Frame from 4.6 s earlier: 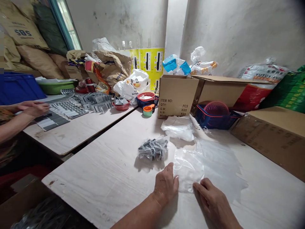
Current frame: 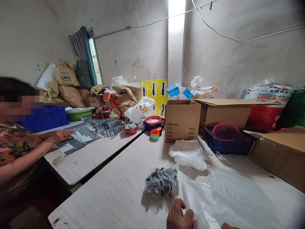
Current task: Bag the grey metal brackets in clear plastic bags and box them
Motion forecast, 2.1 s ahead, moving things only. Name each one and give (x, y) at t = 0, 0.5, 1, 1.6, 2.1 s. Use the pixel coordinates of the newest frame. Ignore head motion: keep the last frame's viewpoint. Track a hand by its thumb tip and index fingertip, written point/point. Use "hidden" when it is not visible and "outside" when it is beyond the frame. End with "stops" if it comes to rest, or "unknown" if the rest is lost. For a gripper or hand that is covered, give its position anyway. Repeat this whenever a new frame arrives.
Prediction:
clear plastic bag: hidden (201, 208) (203, 218) (208, 221) (209, 217)

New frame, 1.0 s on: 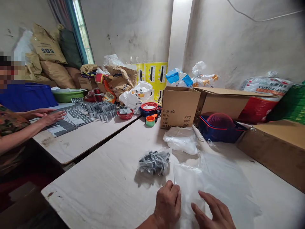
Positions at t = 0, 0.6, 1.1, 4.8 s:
left hand: (177, 193)/(180, 195) (178, 195)/(181, 196) (180, 196)/(181, 199) (122, 157)/(123, 151)
right hand: (201, 211)/(194, 204) (209, 212)/(204, 201) (204, 213)/(201, 208) unknown

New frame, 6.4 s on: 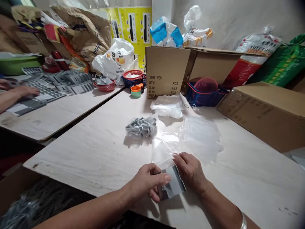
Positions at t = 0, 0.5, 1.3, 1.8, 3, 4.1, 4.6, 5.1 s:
clear plastic bag: (167, 151) (169, 152) (174, 155) (171, 153) (176, 168) (167, 165) (165, 162) (165, 138)
small stack of grey metal brackets: (171, 182) (164, 170) (173, 166) (174, 162) (179, 170) (166, 166) (163, 164) (162, 139)
left hand: (170, 177)/(164, 178) (158, 159)/(160, 167) (172, 173)/(169, 170) (163, 164)/(159, 166) (169, 165)/(171, 160) (167, 174)/(170, 181) (169, 173)/(173, 168) (148, 144)/(145, 133)
right hand: (178, 161)/(173, 156) (180, 164)/(173, 157) (178, 167)/(179, 173) (178, 164)/(177, 167) (191, 164)/(187, 163) (179, 181)/(167, 175) (169, 169)/(162, 162) (169, 141)/(168, 141)

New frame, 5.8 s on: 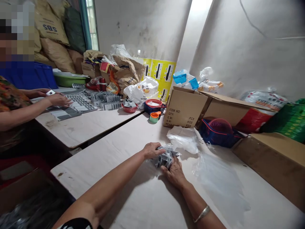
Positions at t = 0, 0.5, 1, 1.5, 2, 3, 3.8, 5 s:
left hand: (165, 150)/(161, 150) (170, 160)/(168, 151) unknown
right hand: (163, 166)/(168, 155) (168, 169)/(169, 160) (163, 168)/(166, 161) (179, 174)/(180, 162) (214, 187)/(210, 179) (214, 186)/(210, 183) stops

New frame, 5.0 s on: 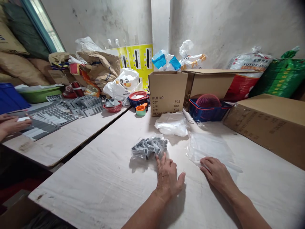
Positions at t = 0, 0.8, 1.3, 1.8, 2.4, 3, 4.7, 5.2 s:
left hand: (182, 173)/(179, 170) (181, 173)/(179, 169) (180, 171)/(177, 167) (180, 171)/(177, 167) (180, 172)/(178, 171) (190, 182)/(190, 178) (137, 141)/(140, 145) (142, 144)/(144, 147)
right hand: (203, 166)/(200, 163) (203, 166)/(200, 163) (203, 166)/(200, 163) (203, 166)/(200, 163) (203, 166)/(200, 163) (204, 163)/(201, 164) (152, 155)/(151, 148) (153, 151)/(149, 150)

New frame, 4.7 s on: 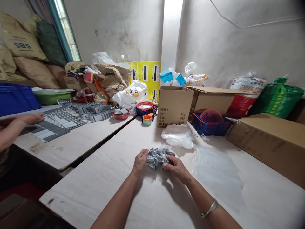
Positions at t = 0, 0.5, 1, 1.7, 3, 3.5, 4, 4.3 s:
bunch of bagged grey brackets: (159, 157) (160, 157) (159, 158) (158, 155) (158, 150) stops
left hand: (149, 149)/(150, 153) (153, 153)/(153, 155) (152, 151)/(153, 156) (153, 150)/(151, 148) (147, 155)/(144, 145) (148, 158)/(149, 155) (152, 160)/(152, 158) (154, 158)/(155, 157)
right hand: (164, 164)/(161, 158) (165, 160)/(160, 159) (162, 164)/(159, 160) (163, 162)/(163, 153) (165, 158)/(166, 148) (160, 166)/(157, 158) (159, 169)/(156, 157) (158, 170)/(156, 159)

